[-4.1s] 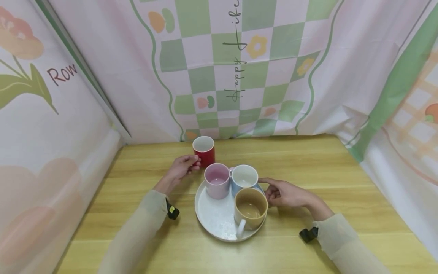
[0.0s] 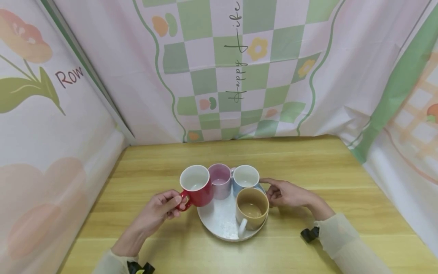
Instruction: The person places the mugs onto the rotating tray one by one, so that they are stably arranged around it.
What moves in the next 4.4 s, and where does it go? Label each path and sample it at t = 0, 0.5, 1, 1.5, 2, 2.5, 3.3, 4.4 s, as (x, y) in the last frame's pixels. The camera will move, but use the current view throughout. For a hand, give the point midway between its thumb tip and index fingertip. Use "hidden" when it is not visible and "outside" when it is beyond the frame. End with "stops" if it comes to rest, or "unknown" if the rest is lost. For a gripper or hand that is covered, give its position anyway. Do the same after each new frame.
red mug with white interior: (197, 185) (207, 192) (217, 198) (220, 201) stops
left hand: (193, 200) (201, 208) (210, 213) (214, 217) (214, 216) (216, 215) (214, 209) (205, 198)

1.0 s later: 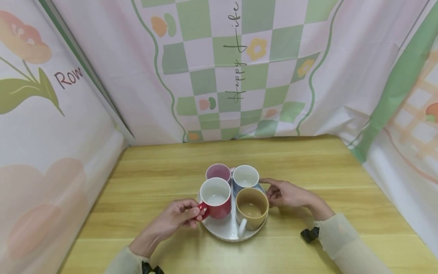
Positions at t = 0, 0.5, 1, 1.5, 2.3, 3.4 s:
left hand: (210, 214) (213, 217) (214, 216) (216, 215) (213, 210) (204, 199)

